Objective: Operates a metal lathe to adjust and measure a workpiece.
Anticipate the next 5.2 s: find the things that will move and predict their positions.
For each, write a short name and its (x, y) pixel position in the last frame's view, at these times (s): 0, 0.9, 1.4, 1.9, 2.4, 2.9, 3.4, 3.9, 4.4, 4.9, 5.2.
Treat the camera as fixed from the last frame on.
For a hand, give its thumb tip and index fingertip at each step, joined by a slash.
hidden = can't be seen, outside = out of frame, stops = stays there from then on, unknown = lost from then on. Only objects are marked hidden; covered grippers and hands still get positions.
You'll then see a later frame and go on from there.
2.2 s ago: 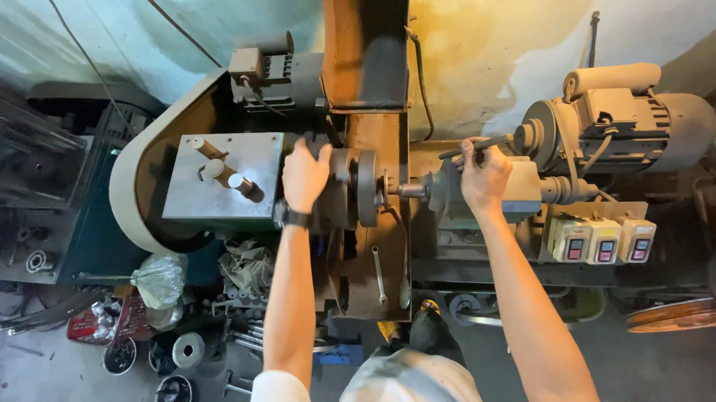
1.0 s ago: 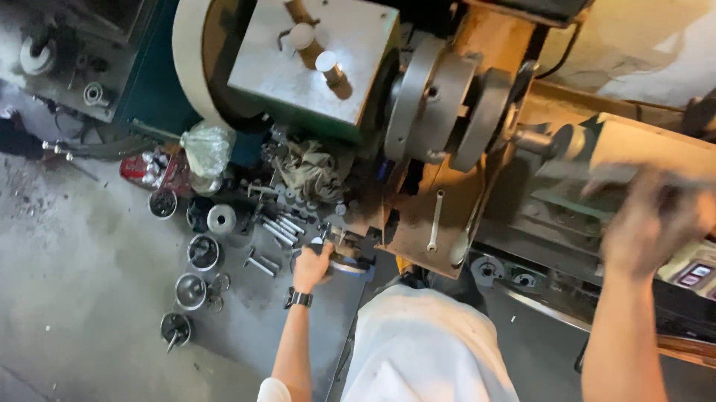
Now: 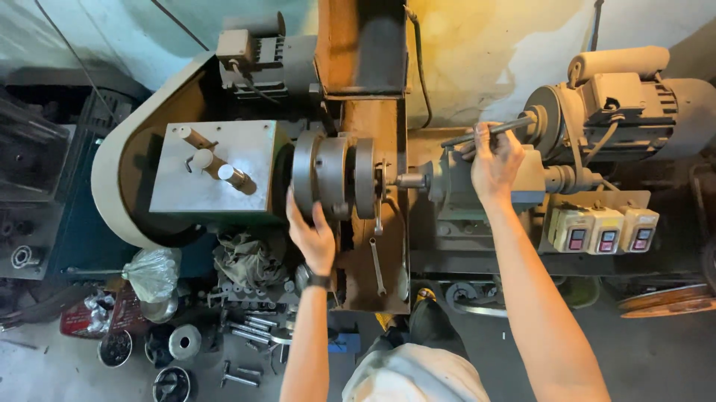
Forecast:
metal rod: (488, 132) (483, 130) (484, 133) (493, 129) (398, 79) (463, 94) (460, 115) (462, 118) (460, 122) (482, 117) (420, 258)
metal lathe handwheel: (284, 338) (284, 338) (284, 338) (284, 338) (284, 338) (284, 338) (284, 338) (284, 338) (284, 338) (284, 338) (291, 324)
left hand: (318, 202)/(292, 190) (327, 241)/(312, 226) (320, 215)/(292, 199) (317, 139)/(298, 136) (319, 132)/(303, 144) (313, 139)/(295, 137) (319, 219)/(293, 208) (316, 194)/(288, 178) (317, 129)/(288, 110) (315, 279)/(298, 267) (288, 323)/(288, 328)
right hand: (480, 126)/(475, 130) (472, 124)/(471, 131) (474, 125)/(475, 131) (487, 121)/(484, 118) (390, 79)/(390, 79) (452, 93)/(453, 96) (450, 115)/(454, 116) (453, 115)/(457, 118) (452, 121)/(453, 123) (506, 138)/(506, 140) (417, 251)/(411, 253)

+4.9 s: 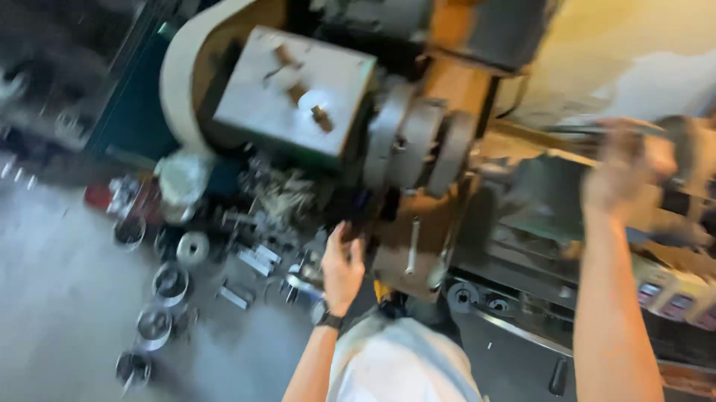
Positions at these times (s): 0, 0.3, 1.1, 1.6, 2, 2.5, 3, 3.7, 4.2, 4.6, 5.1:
metal rod: (604, 130) (486, 259) (637, 146) (594, 145) (589, 140) (592, 140) (587, 138) (565, 125) (489, 92) (486, 92) (586, 120)
metal lathe handwheel: (310, 288) (328, 280) (360, 303) stops
left hand: (355, 240)/(341, 223) (305, 272)/(302, 276) (409, 197)/(402, 171) (405, 112)/(387, 96) (389, 193)/(367, 172) (396, 151)/(377, 125) (391, 158)/(372, 131) (409, 100)/(391, 89) (421, 95)/(391, 88) (427, 95)/(394, 89) (405, 131)/(387, 107)
right hand: (624, 162)/(620, 164) (486, 251)/(476, 250) (638, 136)/(627, 142) (594, 131)/(585, 136) (589, 127)/(580, 133) (591, 128)/(582, 132) (585, 128)/(578, 133) (596, 109)/(582, 113) (480, 87)/(484, 107) (478, 86)/(479, 105) (570, 122)/(578, 120)

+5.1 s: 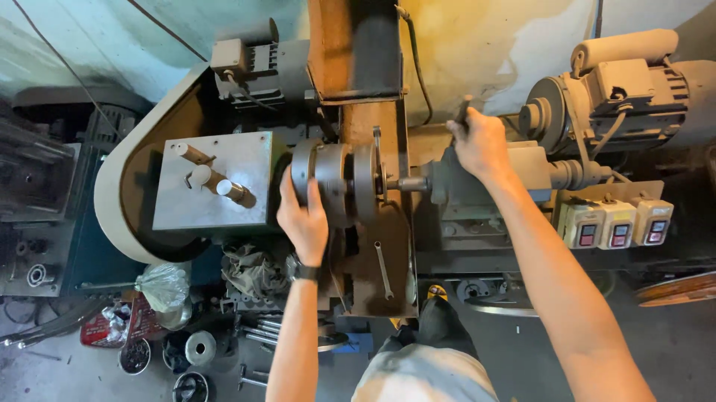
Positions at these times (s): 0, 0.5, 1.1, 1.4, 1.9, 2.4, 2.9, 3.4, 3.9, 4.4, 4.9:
metal rod: (462, 117) (457, 128) (456, 129) (456, 130) (399, 95) (457, 103) (444, 124) (446, 129) (442, 130) (389, 110) (385, 114)
left hand: (312, 181)/(290, 166) (311, 209)/(289, 197) (325, 242)/(293, 231) (322, 153)/(289, 135) (319, 144)/(301, 150) (313, 148)/(292, 146) (330, 249)/(298, 236) (316, 186)/(296, 173) (319, 188)/(297, 168) (322, 142)/(306, 154) (327, 140)/(306, 151)
right hand: (450, 123)/(456, 119) (447, 131)/(457, 131) (445, 131)/(455, 131) (446, 132)/(456, 130) (396, 94)/(392, 95) (442, 109)/(444, 107) (438, 125)/(441, 122) (437, 129)/(440, 125) (432, 130)/(439, 127) (381, 101)/(392, 112) (376, 110)/(383, 120)

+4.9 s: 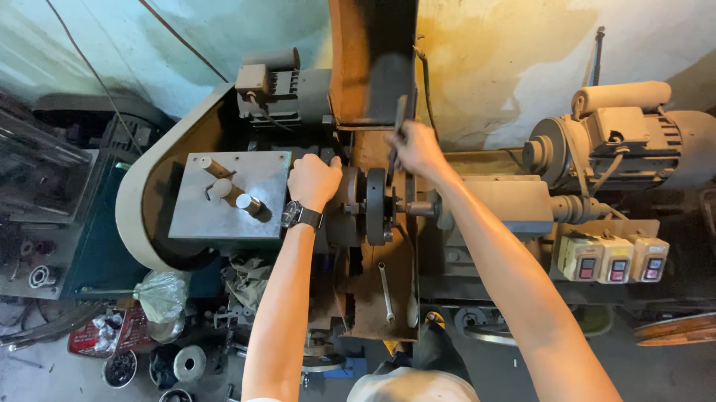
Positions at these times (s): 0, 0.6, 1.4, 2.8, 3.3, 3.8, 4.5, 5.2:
metal rod: (396, 138) (461, 150) (464, 153) (383, 346) (525, 247) (492, 158) (485, 160) (484, 159)
round steel lathe chuck: (345, 205) (344, 202) (348, 204) (370, 200) (370, 200) (353, 207) stops
metal lathe handwheel: (315, 365) (315, 365) (315, 365) (315, 362) (318, 358) (338, 354) stops
left hand: (339, 159)/(319, 168) (336, 264)/(316, 249) (333, 252)/(309, 237) (309, 348)/(292, 356) (304, 347)/(290, 362) (350, 158)/(330, 159) (337, 259)/(313, 246) (339, 228)/(311, 216)
right hand: (388, 134)/(394, 143) (453, 151)/(463, 150) (458, 156)/(464, 152) (375, 349)/(371, 345) (531, 234)/(531, 236) (487, 150)/(488, 154) (479, 151)/(480, 155) (478, 150)/(479, 156)

